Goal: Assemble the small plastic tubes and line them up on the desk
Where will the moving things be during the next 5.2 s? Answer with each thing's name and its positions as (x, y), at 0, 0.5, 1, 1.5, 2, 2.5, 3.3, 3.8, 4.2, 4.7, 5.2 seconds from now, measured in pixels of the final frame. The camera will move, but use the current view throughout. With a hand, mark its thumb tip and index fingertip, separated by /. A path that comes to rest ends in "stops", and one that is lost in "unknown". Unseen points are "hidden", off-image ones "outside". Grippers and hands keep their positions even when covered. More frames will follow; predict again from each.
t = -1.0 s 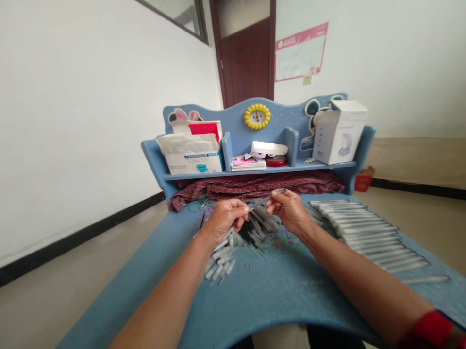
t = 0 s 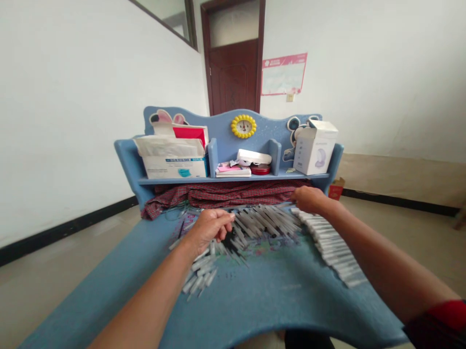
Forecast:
grey plastic pen tube: (293, 200) (304, 209) hidden hidden hidden hidden hidden hidden hidden hidden hidden
left hand: (236, 216)/(232, 226) (234, 218)/(228, 228) (229, 218)/(226, 226) (225, 218)/(223, 227) (226, 221)/(228, 222) (227, 225)/(230, 226) (223, 225)/(225, 226) (223, 226)/(225, 226) stops
right hand: (300, 203)/(295, 206) (323, 209)/(317, 212) (299, 215)/(294, 216) (254, 232)/(258, 230) (257, 230)/(261, 236) (242, 226)/(249, 232) (256, 242)/(259, 241) unknown

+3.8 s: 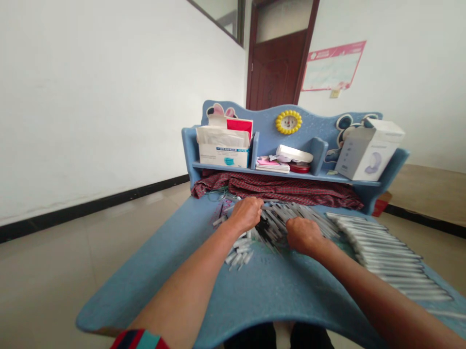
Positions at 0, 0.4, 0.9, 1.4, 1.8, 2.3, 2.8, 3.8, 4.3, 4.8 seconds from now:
thin dark pen refill: hidden hidden (292, 225) (297, 222) (297, 222) (293, 216) (290, 206) (287, 207) (286, 209) (287, 210)
left hand: (259, 211)/(260, 212) (259, 211)/(260, 212) (259, 212)/(260, 214) (257, 212)/(259, 215) (256, 212)/(258, 214) (262, 215)/(264, 218) (277, 220)/(281, 222) (278, 217)/(278, 221) (279, 220)/(278, 225) (279, 221)/(278, 229)

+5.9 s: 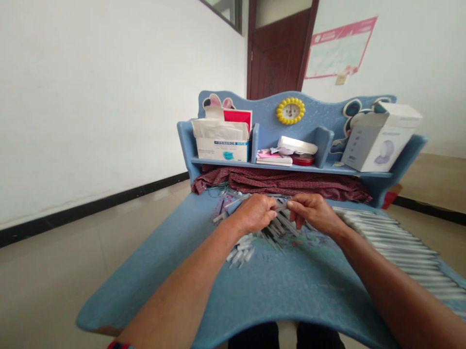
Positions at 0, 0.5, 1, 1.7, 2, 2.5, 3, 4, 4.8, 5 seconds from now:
left hand: (275, 214)/(274, 220) (275, 215)/(275, 219) (276, 215)/(274, 219) (275, 216)/(272, 217) (274, 214)/(273, 214) (274, 215)/(276, 213) (254, 215)/(253, 217) (251, 230)/(250, 226) (250, 207)/(252, 207) (251, 206)/(252, 205)
right hand: (287, 204)/(293, 215) (288, 204)/(293, 217) (289, 203)/(295, 220) (285, 208)/(294, 221) (285, 205)/(293, 219) (284, 218)/(287, 224) (291, 213)/(292, 216) (289, 215)/(291, 220) (291, 213)/(293, 217) (291, 213)/(293, 217)

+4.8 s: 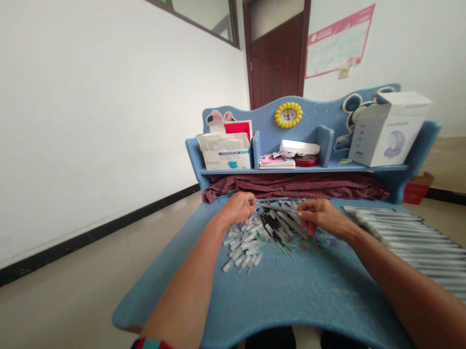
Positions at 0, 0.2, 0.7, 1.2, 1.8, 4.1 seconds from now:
grey plastic pen tube: (280, 209) (279, 209) (279, 209) (277, 207) (275, 209) (360, 205)
left hand: (255, 212)/(258, 212) (256, 211)/(257, 210) (255, 209)/(256, 209) (258, 200)/(257, 202) (255, 200)/(252, 201) (270, 213)/(269, 217)
right hand: (296, 215)/(299, 219) (296, 215)/(298, 219) (295, 216)/(299, 220) (294, 214)/(297, 221) (287, 214)/(292, 225) (376, 206)/(371, 210)

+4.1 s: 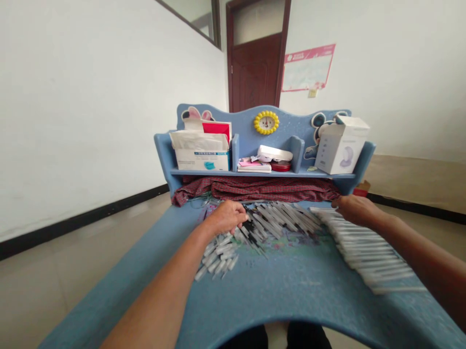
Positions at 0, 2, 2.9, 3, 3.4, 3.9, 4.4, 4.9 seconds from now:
left hand: (248, 217)/(247, 222) (251, 225)/(257, 222) (236, 217)/(237, 218) (236, 217)/(237, 218) (235, 217)/(237, 218) (235, 217)/(236, 218) (234, 217)/(236, 219) (240, 223)/(243, 226)
right hand: (335, 209)/(332, 212) (270, 227)/(271, 232) (260, 226)/(263, 227) (261, 226)/(264, 228) (277, 219)/(281, 228) (287, 221)/(294, 232) stops

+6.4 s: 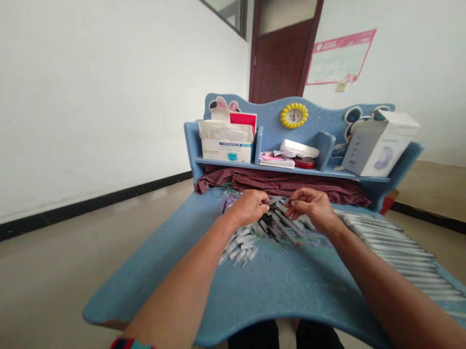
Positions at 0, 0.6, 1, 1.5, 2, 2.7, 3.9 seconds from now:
grey plastic pen tube: (269, 203) (276, 206) (276, 207) (277, 209) (279, 215) stops
left hand: (267, 208)/(269, 211) (270, 214)/(273, 217) (269, 216)/(273, 219) (268, 216)/(271, 220) (267, 221)/(270, 225) (269, 223)/(272, 228) (267, 223)/(268, 228)
right hand: (289, 204)/(293, 202) (288, 209)/(287, 208) (288, 213)/(286, 211) (287, 215)/(286, 213) (287, 223)/(286, 221) (288, 220)/(288, 220) (286, 217)/(294, 232)

